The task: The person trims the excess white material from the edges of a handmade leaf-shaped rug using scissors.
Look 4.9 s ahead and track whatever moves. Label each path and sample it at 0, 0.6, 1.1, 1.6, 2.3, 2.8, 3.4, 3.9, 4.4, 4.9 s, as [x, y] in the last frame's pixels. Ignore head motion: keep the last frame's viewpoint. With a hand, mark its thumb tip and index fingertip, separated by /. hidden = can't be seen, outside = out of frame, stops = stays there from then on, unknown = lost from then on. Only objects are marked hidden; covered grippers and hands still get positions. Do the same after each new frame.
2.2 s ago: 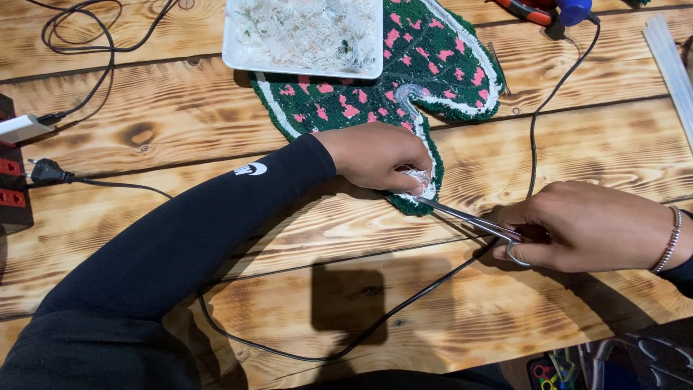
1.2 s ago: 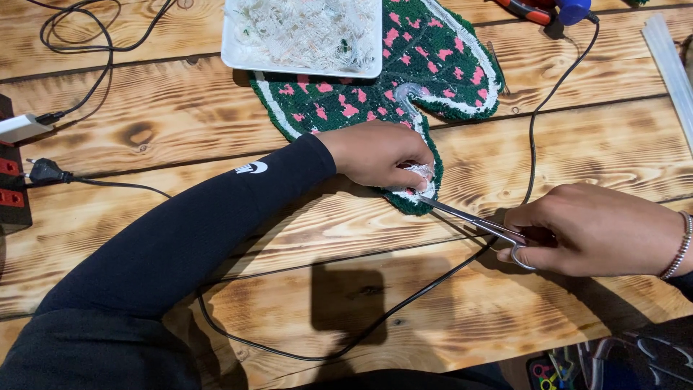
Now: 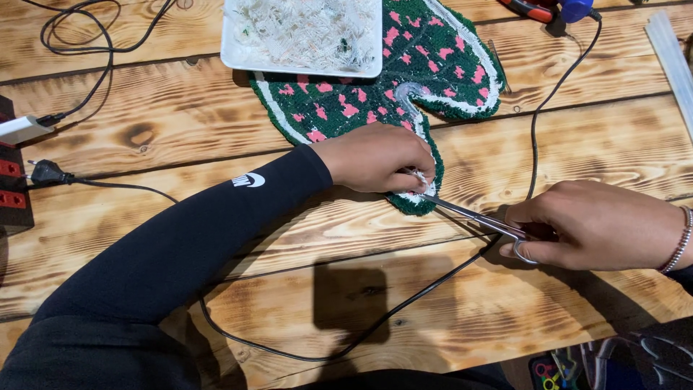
clump of white thread trimmings: [420, 179] [421, 178] [422, 179] [416, 169] [414, 169] [412, 183] [410, 183] stops
left hand: [420, 190]/[418, 187] [427, 191]/[420, 183] [427, 191]/[419, 184] [424, 184]/[420, 178] [414, 180]/[426, 172] [415, 194]/[418, 188] [421, 195]/[418, 186] [419, 194]/[413, 186] [413, 200]/[410, 190] [416, 198]/[414, 184]
right hand: [514, 257]/[513, 250] [519, 256]/[514, 249] [516, 252]/[510, 237] [515, 258]/[529, 242] [521, 254]/[523, 230] [518, 254]/[524, 238] [512, 258]/[516, 241] [521, 258]/[524, 242] [519, 258]/[519, 240] [510, 258]/[506, 235]

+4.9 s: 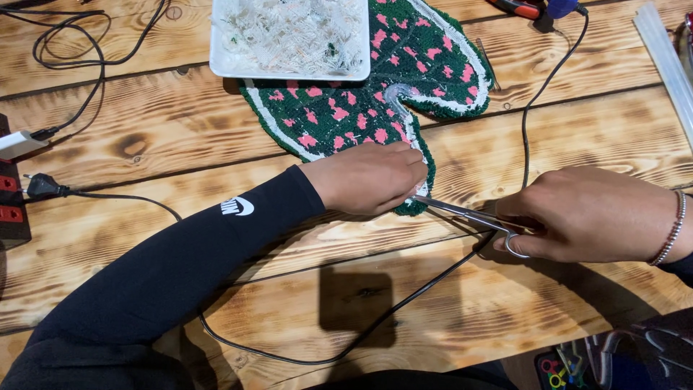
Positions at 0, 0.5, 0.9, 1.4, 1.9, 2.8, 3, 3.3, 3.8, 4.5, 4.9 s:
metal scissors: [471, 214] [477, 214] [475, 215] [473, 215] [478, 212] [486, 209] [484, 208] [483, 207] [475, 194] [468, 207] [454, 212]
clump of white thread trimmings: [400, 183] [399, 184] [403, 191] [402, 185] [401, 180] [342, 14] outside [309, 10] hidden hidden hidden
left hand: [410, 197]/[409, 183] [405, 194]/[402, 185] [410, 199]/[407, 191] [413, 196]/[408, 183] [415, 184]/[403, 179] [351, 28]/[348, 27] [327, 14]/outside [323, 18]/[319, 4] [380, 85]/[376, 84] [389, 192]/[386, 188] [392, 188]/[386, 182]
right hand: [507, 254]/[503, 231] [516, 252]/[524, 233] [514, 252]/[509, 229] [518, 252]/[508, 227] [519, 252]/[511, 230] [512, 245]/[530, 234] [511, 243]/[529, 232] [506, 238]/[519, 228] [495, 226]/[504, 217] [497, 245]/[500, 234] [481, 246]/[493, 236]

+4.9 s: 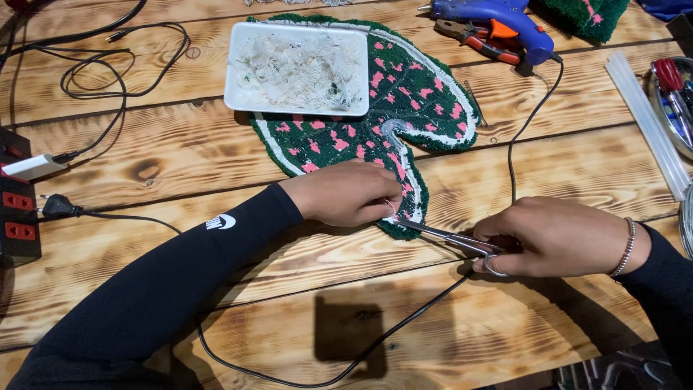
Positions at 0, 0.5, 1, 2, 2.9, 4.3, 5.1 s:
metal scissors: [453, 238] [445, 242] [442, 243] [439, 242] [442, 242] [438, 235] [433, 235]
left hand: [393, 214]/[386, 208] [396, 215]/[388, 208] [393, 214]/[387, 210] [395, 208]/[385, 206] [395, 204]/[391, 203] [394, 203]/[391, 203] [392, 194]/[397, 197]
right hand: [479, 271]/[490, 261] [466, 277]/[477, 270] [460, 280]/[478, 270] [449, 280]/[490, 268] [461, 278]/[481, 269] [462, 266]/[462, 257] [449, 268]/[472, 251]

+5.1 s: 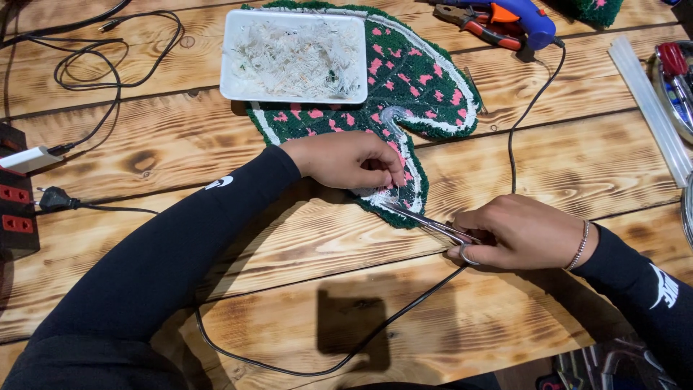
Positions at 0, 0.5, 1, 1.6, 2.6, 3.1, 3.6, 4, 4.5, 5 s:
left hand: [393, 184]/[399, 187] [380, 198]/[393, 187] [389, 196]/[383, 190] [390, 193]/[386, 187] [390, 191]/[381, 187] [391, 189]/[384, 185] [392, 189]/[383, 187] [391, 185]/[379, 184] [385, 190]/[377, 186] [369, 184]/[385, 174]
right hand: [451, 258]/[474, 241] [455, 264]/[473, 249] [453, 262]/[468, 246] [452, 259]/[472, 248] [452, 259]/[478, 247] [452, 259]/[482, 244] [450, 258]/[460, 245] [450, 262]/[483, 247] [448, 259]/[476, 243] [448, 257]/[475, 241]

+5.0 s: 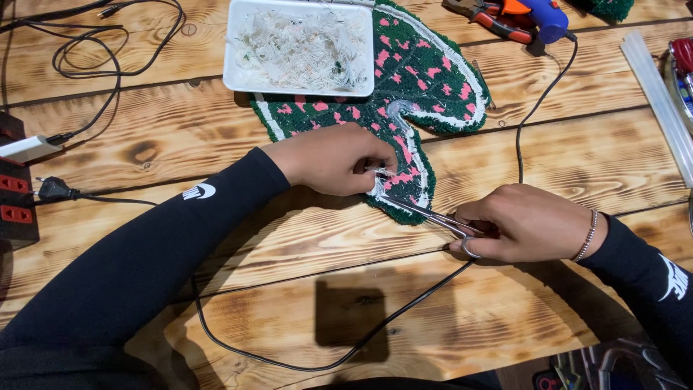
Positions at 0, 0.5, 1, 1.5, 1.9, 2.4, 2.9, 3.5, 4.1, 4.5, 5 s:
metal scissors: [435, 217] [436, 215] [437, 214] [437, 213] [443, 215] [466, 212] [474, 210] [477, 211] [479, 207] [488, 208] [475, 212]
left hand: [370, 180]/[387, 170] [386, 190]/[374, 184] [388, 189]/[373, 183] [390, 184]/[377, 181] [390, 183]/[379, 181] [395, 186]/[381, 182] [407, 189]/[401, 183] [384, 111]/[374, 111] [370, 89]/[357, 87] [439, 209]/[414, 205] [419, 189]/[407, 192]
right hand: [449, 254]/[477, 238] [449, 253]/[472, 237] [453, 250]/[470, 232] [454, 248]/[470, 231] [459, 251]/[478, 232] [501, 250]/[502, 241] [499, 252]/[505, 239] [497, 252]/[509, 242] [498, 250]/[511, 239] [507, 249]/[507, 235] [490, 253]/[501, 243]

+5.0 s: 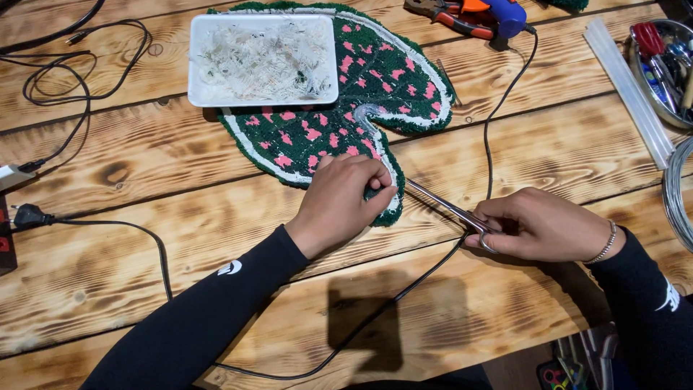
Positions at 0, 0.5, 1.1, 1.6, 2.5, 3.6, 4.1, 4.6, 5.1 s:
metal scissors: [450, 208] [425, 172] [410, 171] [413, 169] [412, 157] [412, 155] [425, 177] [430, 171] [422, 175]
left hand: [393, 190]/[381, 193] [390, 191]/[382, 191] [391, 200]/[395, 189] [391, 201]/[395, 189] [384, 196]/[384, 176] [381, 193]/[380, 173] [390, 210]/[372, 211] [395, 210]/[388, 203] [364, 184]/[357, 186]
right hand: [466, 247]/[478, 236] [419, 211]/[423, 202] [405, 205]/[411, 193] [408, 205]/[411, 191] [412, 185]/[411, 171] [405, 181]/[406, 169] [438, 215]/[432, 206] [438, 208]/[429, 195] [432, 217]/[431, 200]

